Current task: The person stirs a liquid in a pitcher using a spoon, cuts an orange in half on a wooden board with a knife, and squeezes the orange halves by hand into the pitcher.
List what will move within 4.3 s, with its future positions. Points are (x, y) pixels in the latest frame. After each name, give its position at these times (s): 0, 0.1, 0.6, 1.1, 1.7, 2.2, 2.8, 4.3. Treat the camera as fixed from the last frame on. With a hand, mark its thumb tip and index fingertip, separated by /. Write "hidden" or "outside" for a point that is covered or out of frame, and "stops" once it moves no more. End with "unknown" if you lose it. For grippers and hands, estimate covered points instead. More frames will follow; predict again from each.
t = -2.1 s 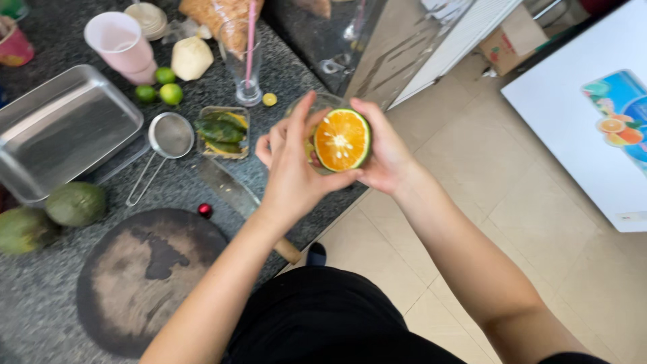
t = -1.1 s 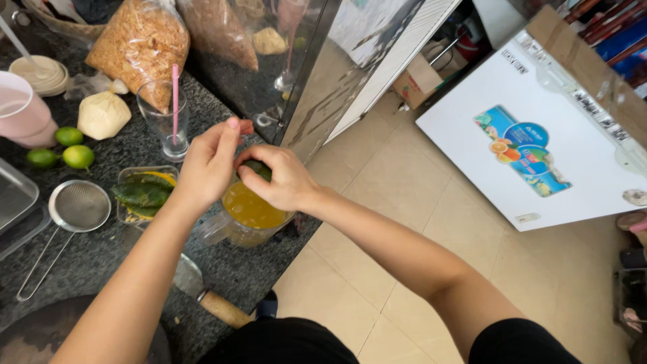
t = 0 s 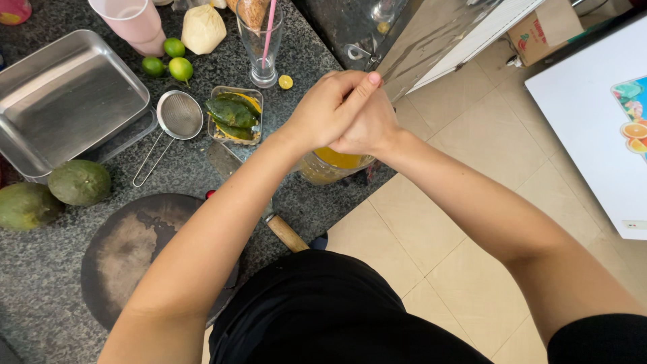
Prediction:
green-skinned orange half: (347, 114) (348, 114) (351, 113) (360, 107) (350, 112) (345, 117) (352, 112) (351, 116)
left hand: (376, 77)/(374, 88) (376, 78)/(372, 89) (346, 54)/(362, 61) (352, 89)/(347, 80) (375, 116)/(346, 100) (380, 155)/(330, 125) (383, 114)/(334, 97) (379, 156)/(329, 105)
right hand: (322, 125)/(325, 107) (319, 125)/(325, 106) (331, 103)/(334, 91) (352, 128)/(354, 69) (346, 135)/(349, 91) (339, 126)/(347, 109) (338, 115)/(370, 112) (338, 121)/(349, 104)

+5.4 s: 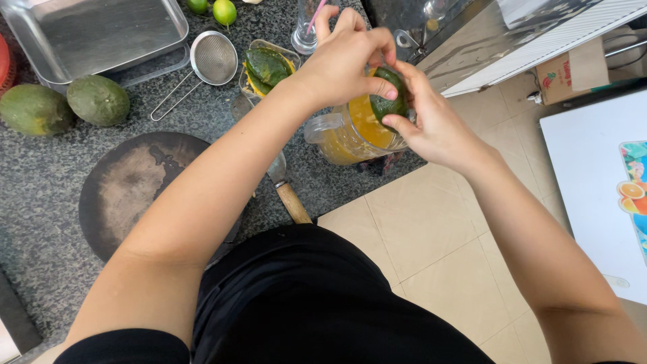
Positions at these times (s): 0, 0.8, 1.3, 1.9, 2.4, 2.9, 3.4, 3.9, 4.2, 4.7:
green-skinned orange half: (389, 96) (397, 95) (390, 96) (400, 99) (402, 98) (404, 96) (401, 98) (391, 105) (389, 100) (391, 96)
left hand: (392, 101)/(388, 63) (409, 141)/(375, 79) (415, 139)/(372, 94) (386, 55)/(375, 53) (358, 75)/(360, 68) (374, 66)/(378, 56) (403, 71)/(400, 67) (388, 92)/(390, 76) (386, 85)/(383, 62) (399, 92)/(389, 63)
right hand: (383, 119)/(391, 60) (385, 107)/(395, 79) (373, 105)/(386, 93) (395, 82)/(395, 68) (406, 100)/(402, 63) (394, 93)/(395, 70) (394, 87)/(397, 88) (374, 114)/(385, 74) (373, 123)/(383, 70) (372, 104)/(391, 86)

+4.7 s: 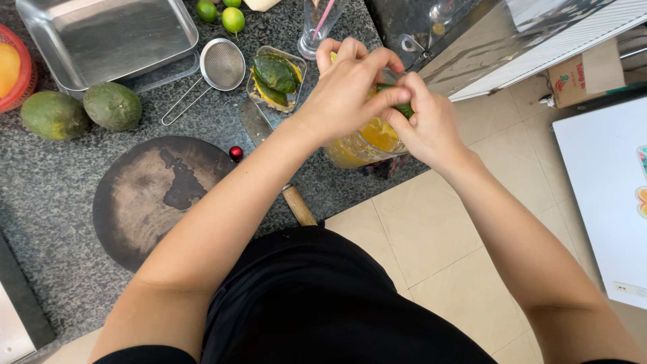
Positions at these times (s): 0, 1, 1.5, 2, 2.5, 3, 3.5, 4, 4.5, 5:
green-skinned orange half: (397, 102) (392, 116) (402, 117) (403, 113) (388, 106) (393, 105) (397, 104) (397, 106) (395, 109) (406, 113)
left hand: (405, 98)/(395, 70) (369, 70)/(361, 64) (401, 90)/(400, 79) (397, 89)/(395, 80) (424, 118)/(376, 112) (424, 156)/(396, 105) (429, 152)/(395, 98) (427, 149)/(396, 101) (426, 152)/(394, 105) (412, 84)/(383, 51)
right hand: (378, 110)/(397, 92) (380, 106)/(382, 86) (400, 99)/(394, 80) (385, 125)/(400, 81) (381, 113)/(397, 104) (368, 106)/(393, 105) (374, 104)/(399, 100) (375, 104)/(401, 100) (378, 107)/(401, 105) (396, 89)/(408, 90)

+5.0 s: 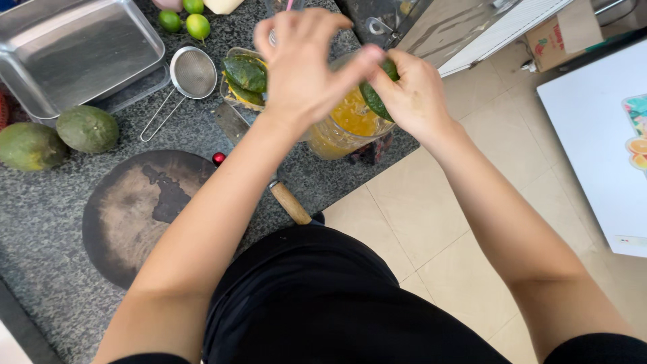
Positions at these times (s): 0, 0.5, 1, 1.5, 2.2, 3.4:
green-skinned orange half: (378, 91) (362, 92) (419, 136) (417, 113) (422, 114) (408, 132)
left hand: (376, 59)/(344, 30) (315, 59)/(288, 44) (318, 60)/(284, 51) (315, 58)/(292, 53) (393, 178)/(391, 147) (323, 88)/(310, 77)
right hand: (365, 68)/(377, 68) (345, 95)/(357, 81) (402, 132)/(406, 125) (400, 86)/(400, 77) (410, 98)/(414, 88) (396, 142)/(390, 127)

